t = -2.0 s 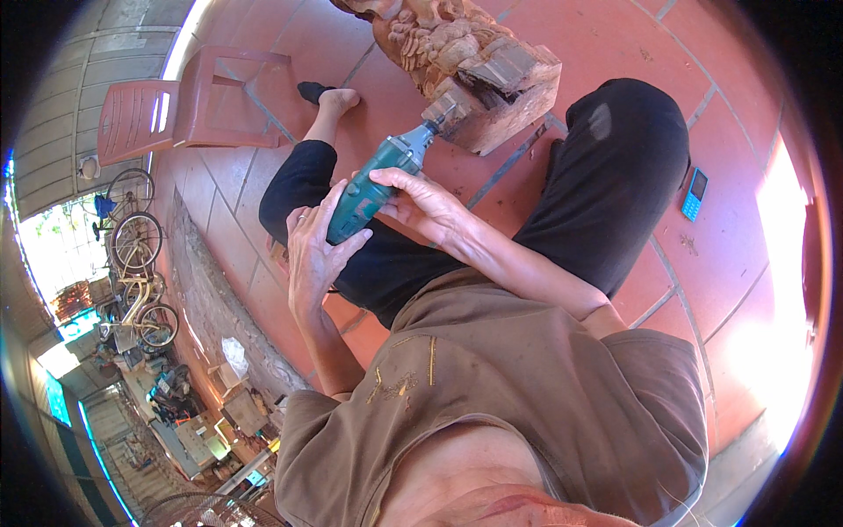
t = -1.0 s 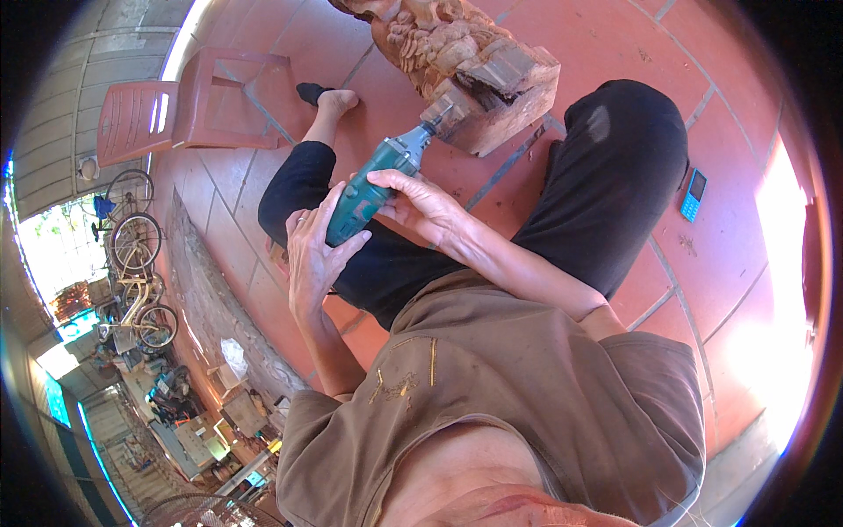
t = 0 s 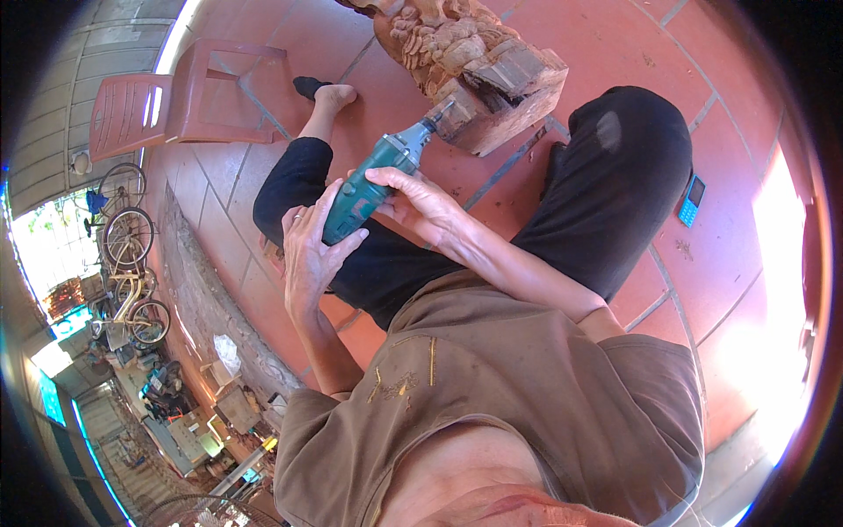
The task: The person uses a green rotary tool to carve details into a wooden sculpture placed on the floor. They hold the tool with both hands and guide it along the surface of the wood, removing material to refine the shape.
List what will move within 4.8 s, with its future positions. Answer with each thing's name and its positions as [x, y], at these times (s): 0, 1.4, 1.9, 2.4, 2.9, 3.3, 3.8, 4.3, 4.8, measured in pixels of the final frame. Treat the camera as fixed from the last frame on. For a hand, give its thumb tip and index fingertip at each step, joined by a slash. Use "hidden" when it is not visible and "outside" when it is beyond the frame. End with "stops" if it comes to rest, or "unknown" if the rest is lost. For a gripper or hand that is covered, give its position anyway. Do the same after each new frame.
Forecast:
green rotary tool: [370, 182] [371, 184] [371, 183] [370, 181] [371, 190] [353, 194] [365, 191] stops
left hand: [360, 235]/[339, 181] [361, 237]/[339, 182] [363, 236]/[341, 182] [363, 235]/[340, 181] [364, 242]/[338, 188] [356, 249]/[315, 199] [362, 247]/[324, 197] [354, 251]/[314, 212] [361, 258]/[348, 207]
right hand: [371, 174]/[364, 167] [373, 177]/[366, 170] [373, 175]/[366, 167] [372, 172]/[364, 167] [372, 183]/[366, 173] [354, 186]/[348, 171] [368, 181]/[358, 168] [375, 180]/[367, 168] [376, 179]/[365, 169]

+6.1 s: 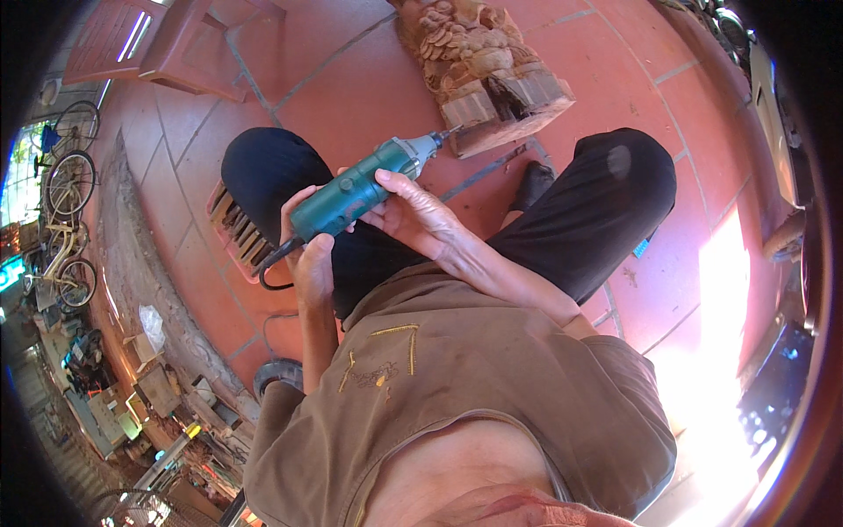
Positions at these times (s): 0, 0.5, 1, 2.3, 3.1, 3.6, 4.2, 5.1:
green rotary tool: [358, 188] [357, 185] [354, 180] [358, 184] [356, 179] [355, 175] stops
left hand: [327, 236]/[311, 187] [325, 231]/[310, 183] [322, 222]/[308, 178] [327, 224]/[314, 180] [326, 221]/[313, 178] [327, 215]/[311, 175] stops
right hand: [379, 172]/[360, 168] [379, 168]/[357, 166] [375, 161]/[354, 160] [379, 167]/[358, 164] [375, 161]/[363, 160] [375, 156]/[354, 154] [374, 150]/[356, 151] [374, 148]/[354, 149]

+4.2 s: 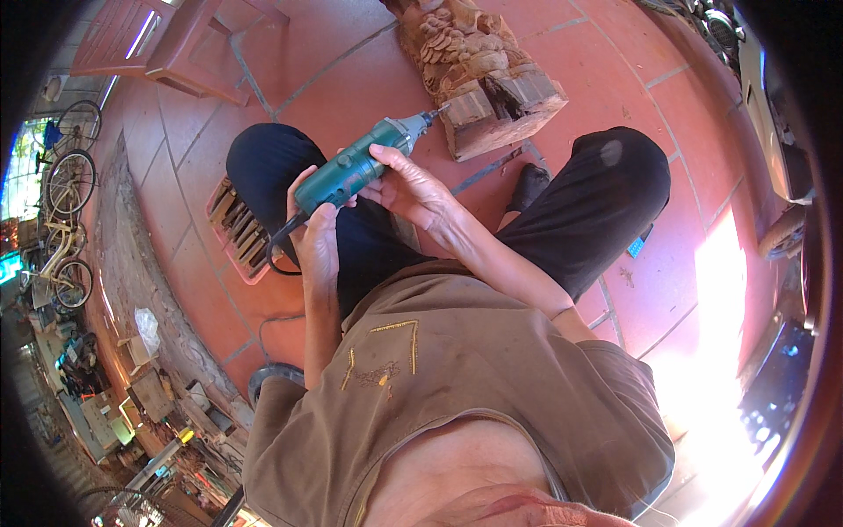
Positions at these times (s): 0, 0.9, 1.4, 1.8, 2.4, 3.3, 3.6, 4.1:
left hand: [328, 204]/[313, 167] [332, 204]/[313, 166] [331, 207]/[315, 169] [327, 211]/[317, 172] [337, 210]/[322, 172] [350, 220]/[323, 175] [342, 217]/[314, 170] [328, 209]/[308, 161]

